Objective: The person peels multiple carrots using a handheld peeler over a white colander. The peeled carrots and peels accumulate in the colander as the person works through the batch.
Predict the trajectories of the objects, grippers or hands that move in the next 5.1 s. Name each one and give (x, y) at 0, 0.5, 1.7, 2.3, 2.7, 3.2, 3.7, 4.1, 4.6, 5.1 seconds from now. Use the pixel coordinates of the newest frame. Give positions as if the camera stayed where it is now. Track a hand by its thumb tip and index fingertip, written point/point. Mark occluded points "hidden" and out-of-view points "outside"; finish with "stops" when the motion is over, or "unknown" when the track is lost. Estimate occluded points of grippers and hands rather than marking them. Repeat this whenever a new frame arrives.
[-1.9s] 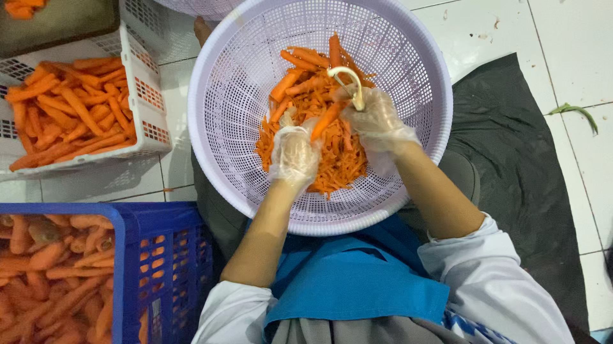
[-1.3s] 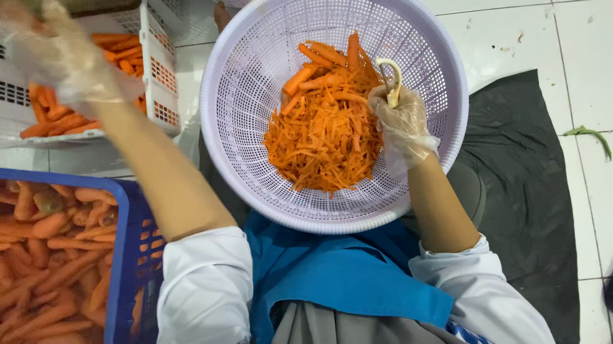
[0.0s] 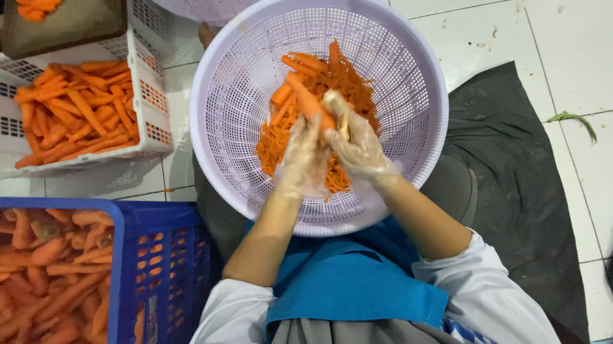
white handheld peeler: (338, 109) (330, 126) (341, 82) (339, 88) (316, 144) (366, 67) (341, 84) (315, 140) (322, 131) (348, 86)
long tapered carrot: (311, 106) (312, 136) (307, 150) (308, 154) (300, 138) (293, 147) (306, 149) (300, 139) stops
left hand: (314, 114)/(319, 99) (298, 133)/(319, 129) (295, 140)/(331, 140) (299, 145)/(324, 139) (291, 139)/(313, 129) (281, 136)/(317, 133) (293, 139)/(320, 139) (287, 140)/(307, 137) (284, 136)/(306, 132) (286, 136)/(310, 132)
right hand: (321, 124)/(330, 97) (341, 128)/(342, 123) (350, 95)/(366, 103) (349, 95)/(359, 104) (325, 152)/(333, 148) (366, 77)/(371, 86) (350, 96)/(363, 99) (326, 141)/(331, 141) (337, 141)/(334, 140) (349, 95)/(334, 87)

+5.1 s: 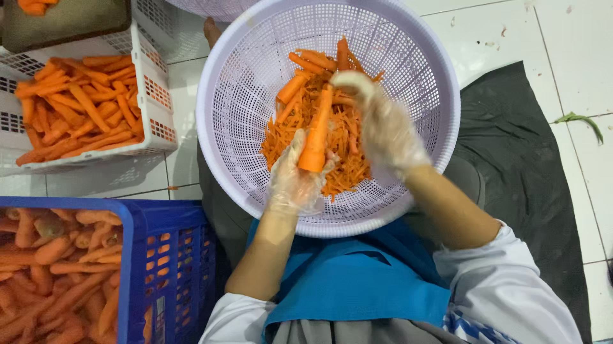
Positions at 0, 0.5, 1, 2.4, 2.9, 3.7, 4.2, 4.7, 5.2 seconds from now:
white handheld peeler: (357, 82) (372, 72) (365, 75) (325, 138) (325, 118) (349, 90) (360, 83) (349, 83) (331, 115)
long tapered carrot: (317, 131) (322, 137) (320, 142) (315, 140) (315, 144) (324, 155) (329, 157) (321, 149) (313, 148)
left hand: (294, 133)/(318, 129) (294, 133)/(328, 131) (302, 137)/(322, 137) (292, 120)/(310, 103) (296, 119)/(322, 118) (305, 129)/(335, 134) (308, 128)/(342, 141) (301, 123)/(333, 134) (299, 117)/(327, 122)
right hand: (359, 91)/(343, 83) (373, 90)/(377, 87) (360, 91)/(358, 103) (337, 143)/(335, 139) (330, 130)/(339, 129) (353, 109)/(358, 111) (363, 94)/(363, 106) (350, 100)/(353, 105) (338, 121)/(353, 129)

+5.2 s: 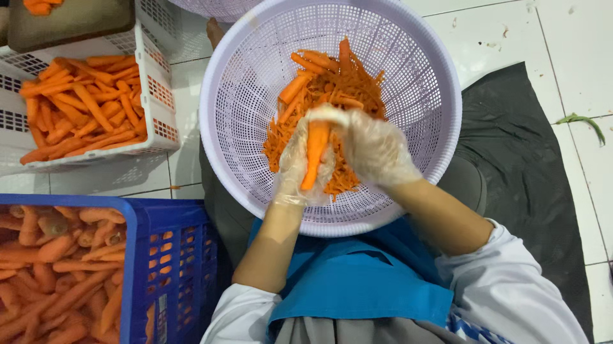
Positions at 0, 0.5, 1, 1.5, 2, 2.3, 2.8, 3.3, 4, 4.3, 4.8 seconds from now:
white handheld peeler: (333, 116) (334, 110) (329, 131) (360, 75) (365, 70) (344, 103) (363, 80) (370, 75) (340, 97) (327, 136) (349, 100)
left hand: (301, 118)/(329, 122) (298, 122)/(326, 134) (303, 119)/(330, 128) (297, 125)/(327, 133) (295, 121)/(328, 144) (297, 117)/(319, 106) (305, 127)/(325, 113) (297, 132)/(327, 127) (304, 125)/(323, 129) (294, 119)/(322, 126) (301, 118)/(328, 127)
right hand: (340, 122)/(354, 129) (343, 117)/(357, 121) (340, 134)/(346, 131) (362, 88)/(370, 97) (370, 83)/(377, 99) (351, 112)/(350, 114) (368, 91)/(364, 106) (367, 95)/(377, 103) (346, 103)/(341, 99) (334, 139)/(337, 134) (355, 107)/(353, 108)

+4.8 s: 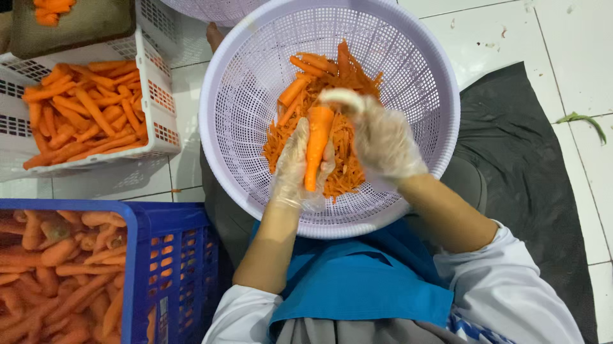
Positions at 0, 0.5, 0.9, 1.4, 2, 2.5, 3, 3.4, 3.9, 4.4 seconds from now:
white handheld peeler: (348, 98) (363, 80) (367, 80) (362, 79) (363, 78) (364, 97) (372, 85) (363, 87) (352, 87) (369, 74)
long tapered carrot: (316, 145) (319, 145) (318, 147) (316, 146) (313, 147) (233, 128) (96, 96) stops
thick blunt carrot: (293, 91) (293, 91) (293, 91) (293, 91) (293, 91) (293, 91) (293, 91) (300, 88) (329, 90) (320, 133)
left hand: (300, 117)/(327, 126) (303, 127)/(321, 114) (292, 128)/(328, 116) (292, 123)/(319, 155) (297, 124)/(329, 121) (242, 111)/(254, 99) (231, 46)/(240, 48) (300, 106)/(292, 108) (309, 96)/(324, 97) (298, 134)/(321, 136)
right hand: (353, 105)/(351, 107) (365, 98)/(371, 110) (367, 91)/(378, 104) (367, 90)/(370, 86) (363, 95)/(370, 107) (366, 109)/(370, 125) (372, 102)/(369, 107) (366, 103)/(361, 112) (358, 97)/(348, 96) (364, 89)/(372, 100)

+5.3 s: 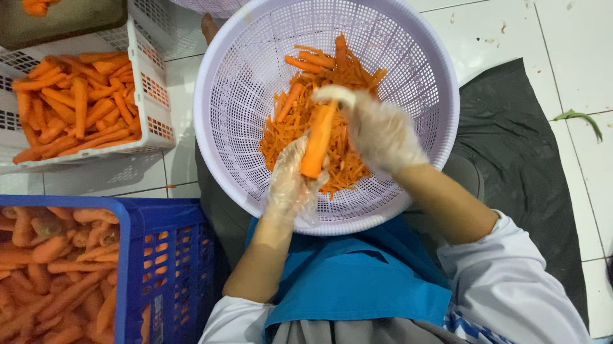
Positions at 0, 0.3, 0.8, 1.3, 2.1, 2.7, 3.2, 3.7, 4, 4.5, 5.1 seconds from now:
white handheld peeler: (340, 96) (323, 142) (339, 116) (359, 82) (334, 105) (350, 82) (333, 96) (332, 111) (354, 86) (352, 97) (337, 104)
thick blunt carrot: (318, 140) (313, 137) (317, 133) (316, 133) (320, 145) (317, 142) (314, 137) (314, 141) (325, 149) (298, 129) (312, 141)
left hand: (301, 140)/(317, 133) (290, 137)/(313, 124) (296, 134)/(318, 130) (293, 136)/(320, 134) (298, 142)/(318, 140) (288, 138)/(319, 133) (294, 134)/(322, 130) (295, 135)/(328, 134) (307, 132)/(321, 134) (282, 113)/(298, 98) (292, 123)/(320, 122)
right hand: (350, 107)/(340, 99) (341, 139)/(327, 127) (349, 122)/(345, 121) (364, 97)/(364, 108) (341, 106)/(350, 113) (352, 94)/(363, 105) (342, 106)/(355, 116) (341, 117)/(338, 107) (339, 107)/(335, 111) (344, 122)/(336, 120) (340, 116)/(345, 116)

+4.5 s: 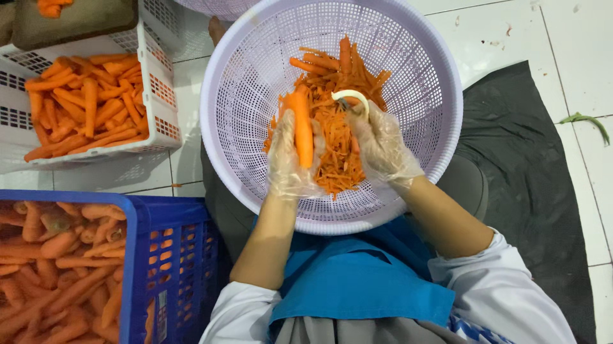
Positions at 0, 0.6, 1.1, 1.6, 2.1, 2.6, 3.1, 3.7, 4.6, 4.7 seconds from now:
white handheld peeler: (356, 98) (342, 105) (348, 99) (365, 71) (370, 71) (375, 70) (366, 75) (383, 64) (323, 139) (330, 123)
thick blunt carrot: (303, 130) (316, 142) (317, 140) (319, 147) (317, 146) (313, 146) stops
left hand: (287, 114)/(303, 100) (296, 124)/(324, 123) (299, 125)/(320, 125) (300, 128)/(325, 132) (293, 128)/(326, 139) (289, 131)/(323, 115) (291, 133)/(323, 131) (294, 130)/(326, 112) (295, 124)/(327, 130) (295, 124)/(326, 135)
right hand: (349, 123)/(340, 121) (344, 118)/(349, 117) (352, 113)/(350, 114) (361, 90)/(370, 101) (368, 91)/(369, 102) (369, 82)/(367, 92) (369, 86)/(370, 99) (380, 77)/(374, 88) (333, 139)/(348, 140) (336, 124)/(356, 128)

